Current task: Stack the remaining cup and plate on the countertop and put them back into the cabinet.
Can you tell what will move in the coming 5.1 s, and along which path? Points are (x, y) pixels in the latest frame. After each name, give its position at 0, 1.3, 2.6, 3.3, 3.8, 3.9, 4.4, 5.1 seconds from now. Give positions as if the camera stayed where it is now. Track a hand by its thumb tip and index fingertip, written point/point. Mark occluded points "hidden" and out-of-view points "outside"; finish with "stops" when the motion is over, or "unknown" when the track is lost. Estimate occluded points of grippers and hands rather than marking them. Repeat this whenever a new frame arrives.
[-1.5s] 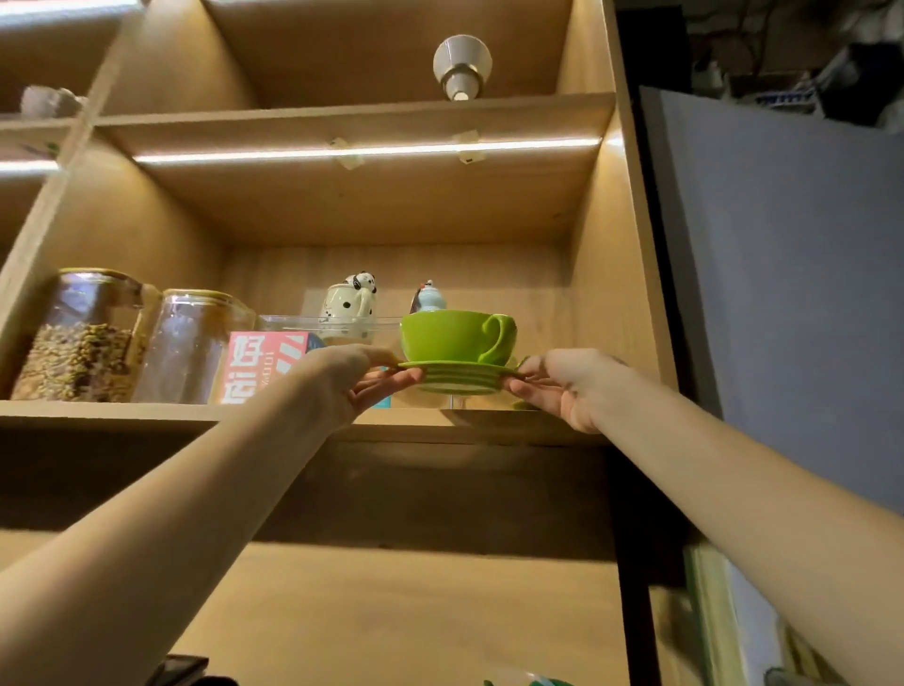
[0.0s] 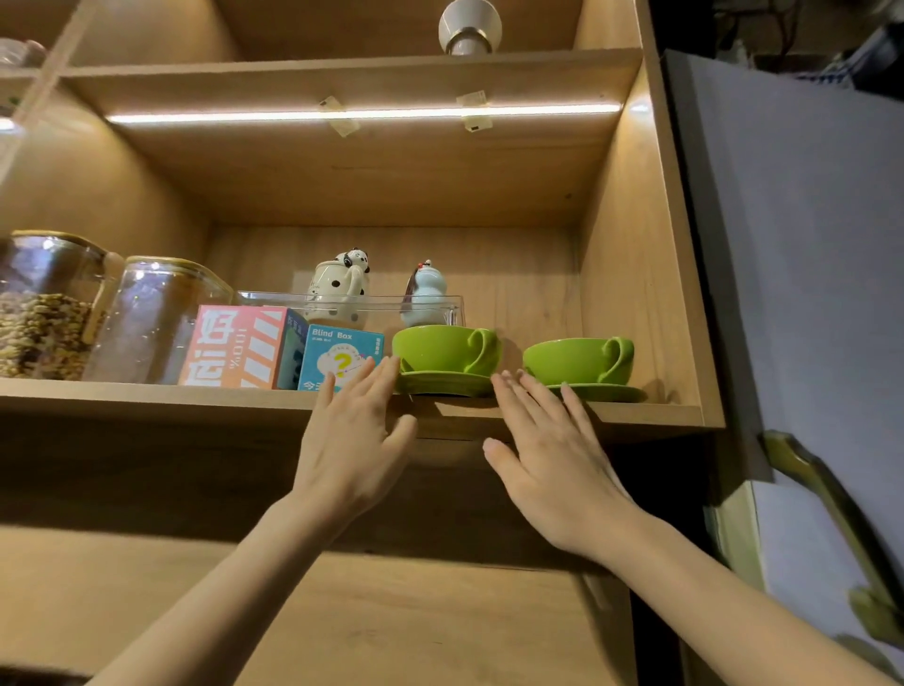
left hand: (408, 405)/(398, 337) (443, 428)/(411, 353) (572, 412)/(542, 379) (649, 432)/(613, 361) (599, 420)/(559, 372) (607, 424)/(566, 371) (609, 415)/(582, 346) (586, 442)/(558, 355)
right hand: (483, 425)/(490, 358) (472, 396)/(478, 379) (638, 413)/(643, 359) (627, 415)/(633, 400) (609, 429)/(608, 362) (616, 428)/(615, 362) (639, 424)/(636, 365) (635, 424)/(640, 368)

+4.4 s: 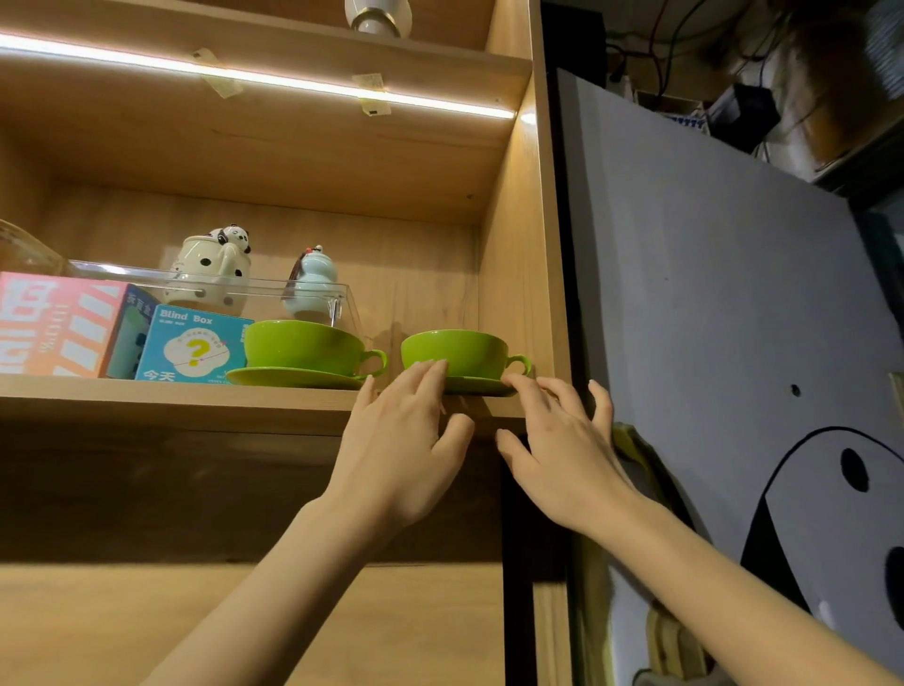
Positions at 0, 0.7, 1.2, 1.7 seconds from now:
left hand: (462, 407)/(449, 339) (440, 434)/(426, 348) (433, 438)/(423, 348) (433, 449)/(421, 354)

